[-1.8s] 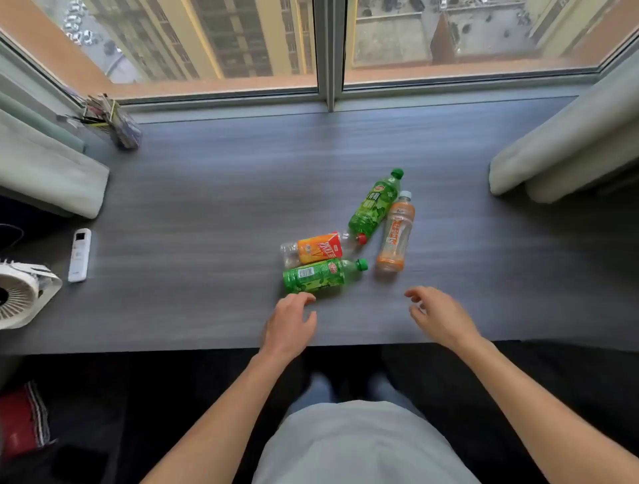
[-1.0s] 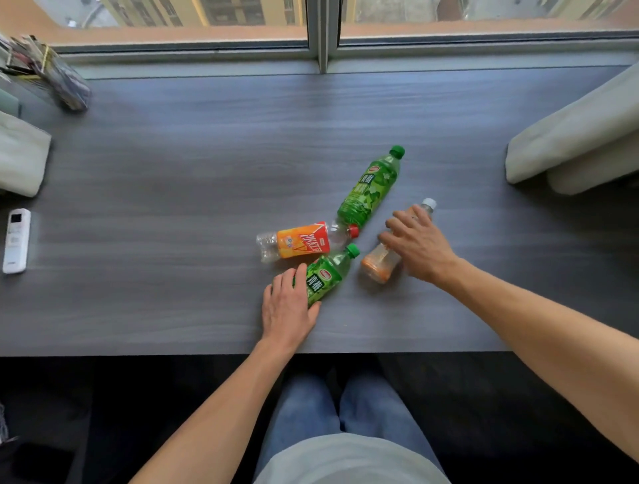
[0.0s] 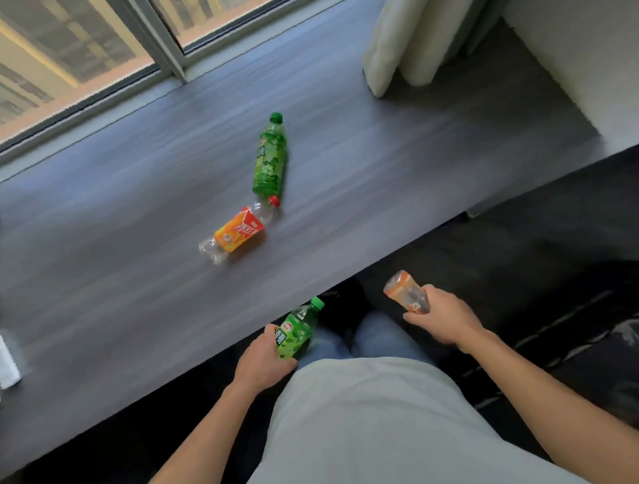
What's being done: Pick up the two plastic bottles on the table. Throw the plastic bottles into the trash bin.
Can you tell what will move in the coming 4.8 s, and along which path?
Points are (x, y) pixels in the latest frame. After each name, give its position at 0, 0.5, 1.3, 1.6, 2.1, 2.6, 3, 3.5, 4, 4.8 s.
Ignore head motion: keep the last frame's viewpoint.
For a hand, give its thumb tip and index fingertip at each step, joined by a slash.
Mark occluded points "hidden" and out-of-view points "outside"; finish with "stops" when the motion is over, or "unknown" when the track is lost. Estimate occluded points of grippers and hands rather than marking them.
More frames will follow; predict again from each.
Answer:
green tea bottle with green cap: (295, 332) (410, 293) (501, 246) (592, 215) outside outside outside outside outside outside
pale orange bottle with white cap: (419, 303) (496, 439) outside outside outside outside outside outside outside outside
left hand: (292, 364)/(282, 340) (390, 317)/(385, 291) (491, 265)/(481, 237) (578, 232)/(566, 216) outside outside outside outside outside outside
right hand: (406, 317)/(425, 309) (462, 420)/(478, 428) outside outside outside outside outside outside outside outside

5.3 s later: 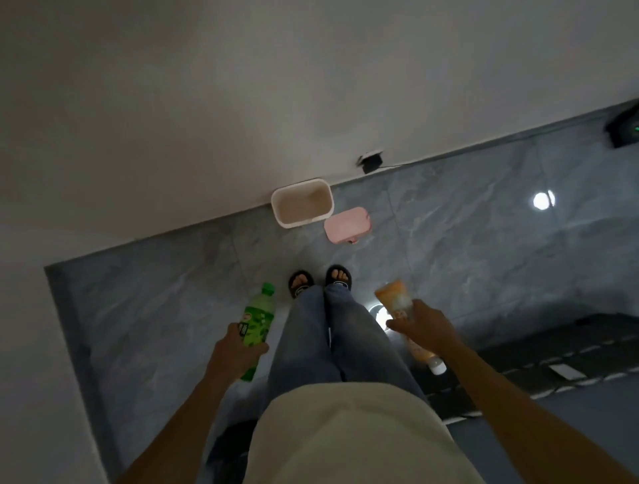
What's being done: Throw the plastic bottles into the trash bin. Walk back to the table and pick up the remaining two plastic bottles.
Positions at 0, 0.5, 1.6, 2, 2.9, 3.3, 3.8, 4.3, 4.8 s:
green tea bottle with green cap: (256, 326) (274, 244) (287, 208) (305, 204) (299, 205) stops
pale orange bottle with white cap: (410, 325) (312, 216) (302, 212) (303, 215) (303, 215) (303, 215) (303, 215) (303, 215) hidden
left hand: (269, 349)/(247, 334) (284, 252)/(272, 248) (296, 218)/(283, 204) (301, 213)/(298, 194) (299, 216)/(301, 213) (292, 287)/(292, 295) (267, 344)/(269, 344) (261, 392)/(260, 387) (327, 472)/(336, 467)
right hand: (386, 321)/(404, 313) (311, 228)/(318, 211) (305, 213)/(305, 207) (313, 223)/(312, 219) (322, 230)/(317, 220) (353, 277)/(351, 284) (386, 331)/(387, 331) (387, 286)/(394, 293) (238, 328)/(246, 329)

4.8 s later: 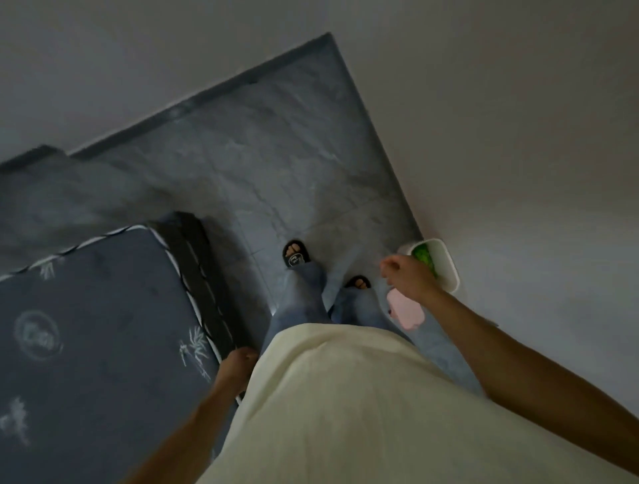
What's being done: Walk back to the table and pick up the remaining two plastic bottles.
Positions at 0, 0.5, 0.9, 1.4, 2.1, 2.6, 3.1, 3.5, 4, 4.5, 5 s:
left hand: (256, 361)/(260, 367) (198, 248)/(205, 251) (164, 195)/(172, 198) (156, 235)/(164, 236) outside outside outside outside outside outside outside
right hand: (384, 268)/(380, 272) (341, 217)/(340, 221) (309, 139)/(311, 146) (113, 73)/(121, 80) (44, 34)/(57, 41) outside outside outside outside outside outside

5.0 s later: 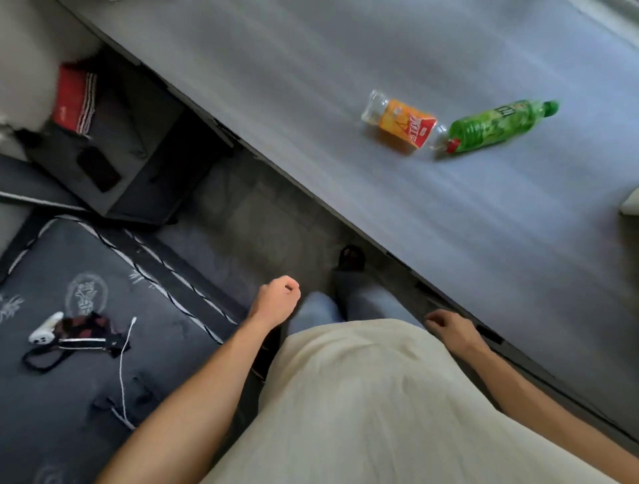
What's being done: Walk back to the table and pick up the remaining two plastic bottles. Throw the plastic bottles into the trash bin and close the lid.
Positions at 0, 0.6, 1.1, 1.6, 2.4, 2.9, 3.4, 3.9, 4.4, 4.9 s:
green tea bottle with green cap: (499, 125) (499, 125) (499, 125) (493, 125) (456, 249) (404, 323) (297, 412) outside outside outside
iced tea bottle with red cap and red-orange label: (408, 124) (408, 124) (408, 124) (410, 124) (345, 177) (335, 200) (409, 307) (438, 343) (521, 404) outside
left hand: (293, 291)/(300, 292) (278, 233)/(282, 236) (401, 123)/(411, 113) (407, 141)/(423, 111) (354, 193)/(347, 174) (333, 216)/(340, 197) (393, 317)/(413, 302) (424, 359)/(443, 336) (512, 426)/(514, 398) outside
right hand: (426, 322)/(424, 322) (414, 243)/(408, 244) (486, 180)/(496, 151) (500, 145)/(497, 99) (442, 230)/(458, 240) (406, 298)/(408, 315) (308, 392)/(303, 397) (376, 478)/(364, 478) outside outside

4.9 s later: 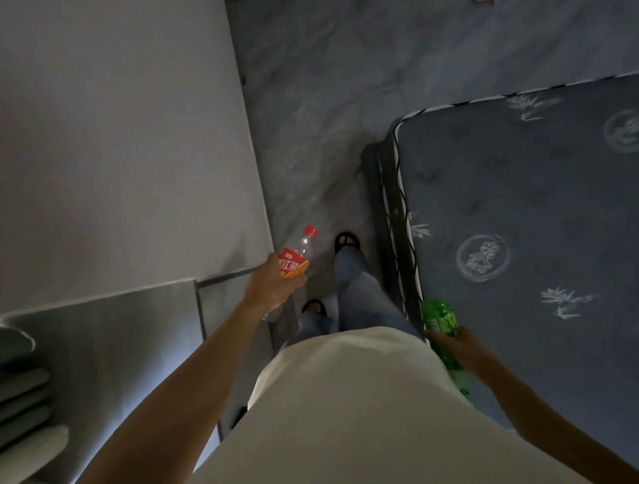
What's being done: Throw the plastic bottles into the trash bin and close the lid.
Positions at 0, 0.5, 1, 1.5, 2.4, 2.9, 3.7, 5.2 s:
green tea bottle with green cap: (448, 344) (422, 173) (403, 109) (442, 81) outside outside outside outside
iced tea bottle with red cap and red-orange label: (290, 268) (261, 247) (256, 110) outside outside outside outside outside
left hand: (307, 278)/(287, 265) (280, 247)/(258, 244) (271, 105)/(260, 115) outside outside outside outside outside
right hand: (428, 339)/(435, 344) (399, 167)/(411, 173) (381, 100)/(394, 111) (426, 71)/(431, 85) outside outside outside outside

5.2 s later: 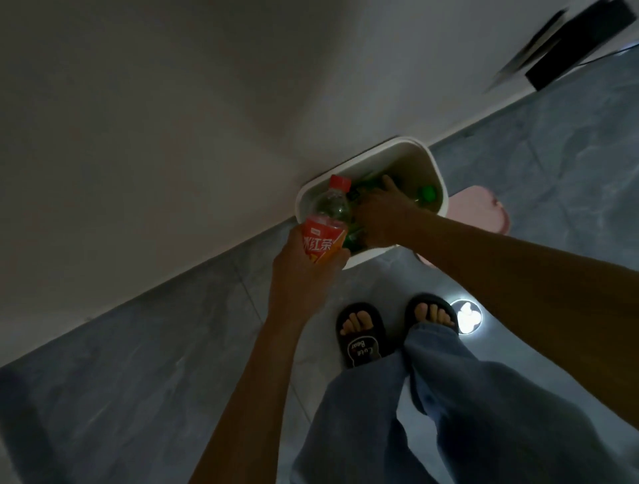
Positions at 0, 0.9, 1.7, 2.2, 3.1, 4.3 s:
green tea bottle with green cap: (377, 215) (389, 222) (389, 222) (389, 222) (389, 222) hidden
iced tea bottle with red cap and red-orange label: (321, 242) (368, 202) (365, 196) (365, 196) (365, 196) hidden
pink trash bin lid: (469, 220) (469, 220) (469, 220) (464, 226) (470, 300) (378, 198)
left hand: (349, 248)/(323, 229) (373, 219)/(362, 182) (463, 278)/(458, 265) (454, 261)/(459, 259) (448, 289)/(464, 272) (360, 260)/(388, 207)
right hand: (354, 236)/(347, 209) (408, 243)/(391, 229) (504, 283)/(491, 251) (499, 250)/(488, 245) (483, 315)/(475, 313) (394, 242)/(389, 242)

